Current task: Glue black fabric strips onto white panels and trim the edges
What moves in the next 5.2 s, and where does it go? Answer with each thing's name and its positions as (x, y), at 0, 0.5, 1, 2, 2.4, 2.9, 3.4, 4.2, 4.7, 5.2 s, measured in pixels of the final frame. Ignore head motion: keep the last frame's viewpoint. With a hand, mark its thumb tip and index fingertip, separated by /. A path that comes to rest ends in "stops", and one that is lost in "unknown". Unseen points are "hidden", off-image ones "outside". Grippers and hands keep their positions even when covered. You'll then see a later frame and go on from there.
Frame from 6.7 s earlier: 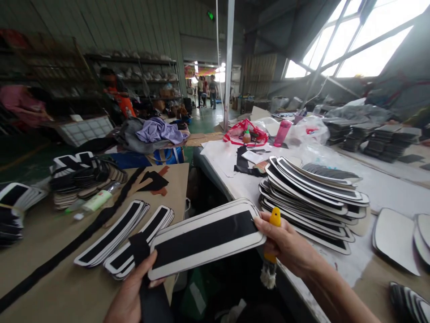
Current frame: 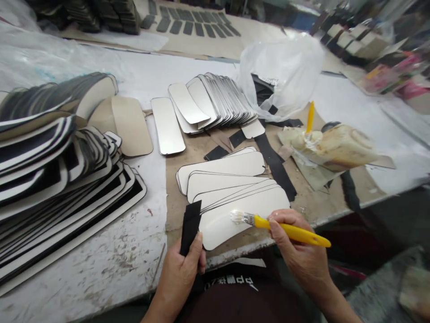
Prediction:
yellow-handled glue brush: (281, 230) (315, 220) (314, 231) (258, 239) (248, 251) (275, 273) (244, 247) (219, 226) (230, 233) (293, 212)
bunch of black fabric strips: (191, 230) hidden hidden (182, 259) (208, 263) (215, 267) (164, 256) (177, 234) (181, 230) (178, 237)
black fabric strip: hidden hidden hidden hidden hidden (249, 242) (240, 243) (232, 244) (235, 241) (238, 228)
right hand: (274, 224)/(274, 225) (309, 217)/(307, 216) (307, 226)/(304, 220) (233, 245)/(237, 250) (224, 253)/(238, 272) (254, 250)/(262, 251) unknown

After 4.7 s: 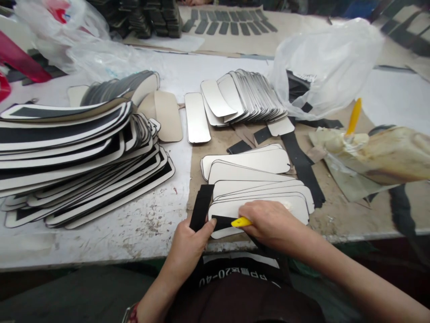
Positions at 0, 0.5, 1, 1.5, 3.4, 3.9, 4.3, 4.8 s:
yellow-handled glue brush: (246, 222) (318, 216) (308, 209) (313, 208) (327, 221) (336, 232) (335, 234) (333, 236)
bunch of black fabric strips: (201, 209) (197, 215) (197, 214) (197, 214) (183, 221) (180, 219) (184, 221) (185, 223)
white panel: (259, 215) (259, 215) (259, 215) (259, 215) (249, 221) (252, 225) (265, 226) (267, 227)
black fabric strip: (250, 230) (254, 220) (251, 217) (253, 216) (249, 220) (252, 223) (265, 225) (267, 226)
left hand: (216, 220)/(208, 232) (215, 226)/(202, 246) (216, 226)/(203, 245) (215, 224)/(203, 242) (203, 226)/(199, 228) (206, 225)/(199, 223) (206, 226)/(206, 227) (210, 229)/(207, 219)
right hand: (247, 222)/(251, 225) (302, 213)/(309, 219) (294, 207)/(301, 210) (301, 207)/(311, 210) (305, 212)/(305, 220) (310, 214)/(308, 222) unknown

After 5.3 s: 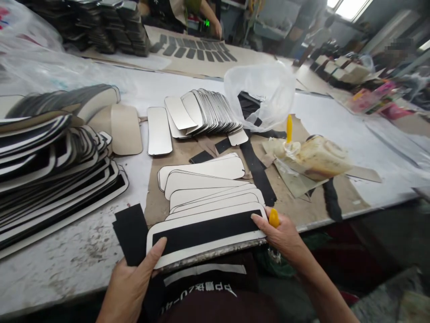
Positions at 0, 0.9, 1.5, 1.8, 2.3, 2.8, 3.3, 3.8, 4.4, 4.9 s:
yellow-handled glue brush: (274, 224) (269, 237) (266, 237) (266, 238) (268, 229) (268, 223) (270, 238) (267, 235) (256, 160) (241, 236)
bunch of black fabric strips: (132, 238) (123, 240) (120, 252) (120, 250) (125, 244) (130, 244) (134, 243) (115, 246) (120, 179) (89, 218)
white panel: (208, 232) (210, 233) (212, 235) (210, 237) (202, 238) (205, 239) (217, 236) (210, 234) (201, 164) (191, 203)
black fabric strip: (208, 231) (212, 231) (215, 233) (212, 235) (202, 238) (204, 238) (218, 235) (211, 233) (202, 164) (192, 202)
left hand: (162, 239)/(156, 236) (137, 243)/(157, 250) (155, 248)/(155, 240) (156, 246)/(156, 239) (163, 241)/(155, 236) unknown
right hand: (254, 216)/(257, 222) (251, 222)/(261, 232) (247, 223)/(259, 233) (250, 222)/(256, 231) (249, 219)/(257, 231) (252, 217)/(255, 227) (254, 221)/(260, 232) (250, 217)/(256, 229) (236, 149)/(248, 162) (233, 234)/(233, 232)

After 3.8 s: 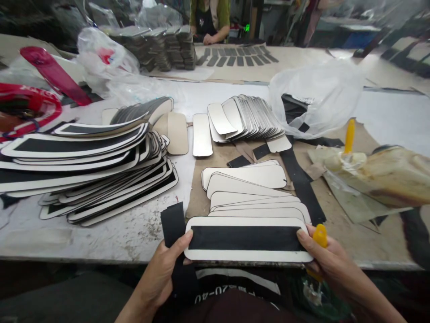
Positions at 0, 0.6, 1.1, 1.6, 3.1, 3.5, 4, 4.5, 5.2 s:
yellow-handled glue brush: (317, 258) (308, 171) (280, 251) (279, 201) (322, 177) (317, 187) (240, 177) (293, 171) (241, 195)
bunch of black fabric strips: (173, 229) (181, 175) (159, 202) (136, 232) (183, 173) (183, 167) (189, 184) (188, 182) (186, 181)
white panel: (246, 240) (241, 166) (231, 201) (218, 248) (245, 227) stops
black fabric strip: (246, 239) (241, 165) (231, 200) (218, 247) (244, 226) stops
white panel: hidden (254, 222) (254, 222) (248, 184) (246, 161) (236, 160) (238, 176) (237, 178) (237, 180)
left hand: (194, 233)/(193, 240) (200, 158)/(192, 163) unknown
right hand: (296, 233)/(302, 248) (284, 157)/(296, 172) (271, 246)/(271, 243) (256, 195)/(257, 194) (329, 153)/(306, 170) (348, 160)/(322, 175) (246, 169)/(246, 172) (289, 168)/(290, 170) (240, 198)/(234, 191)

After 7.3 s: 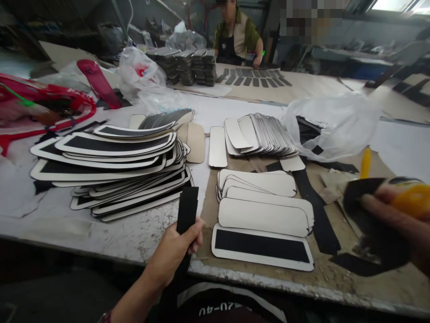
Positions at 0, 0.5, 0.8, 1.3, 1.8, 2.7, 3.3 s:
yellow-handled glue brush: (411, 201) (240, 208) (238, 208) (272, 212) (308, 215) (307, 217) (354, 235)
bunch of black fabric strips: (187, 215) (212, 203) (212, 201) (213, 200) (210, 202) (207, 200) hidden
white panel: (263, 217) (263, 217) (263, 217) (263, 217) (256, 214) (251, 216) (257, 214)
black fabric strip: (376, 229) (251, 221) (249, 218) (252, 216) (257, 214) (252, 216) (259, 214)
left hand: (204, 222)/(204, 230) (221, 212)/(216, 217) (222, 210)/(216, 215) (224, 207)/(215, 215) (223, 209)/(210, 221) (221, 210)/(207, 220) unknown
right hand: (381, 197)/(380, 194) (235, 210)/(240, 214) (235, 209)/(238, 212) (264, 216)/(269, 218) (298, 213)/(302, 219) (294, 216)/(299, 217) (331, 209)/(328, 225)

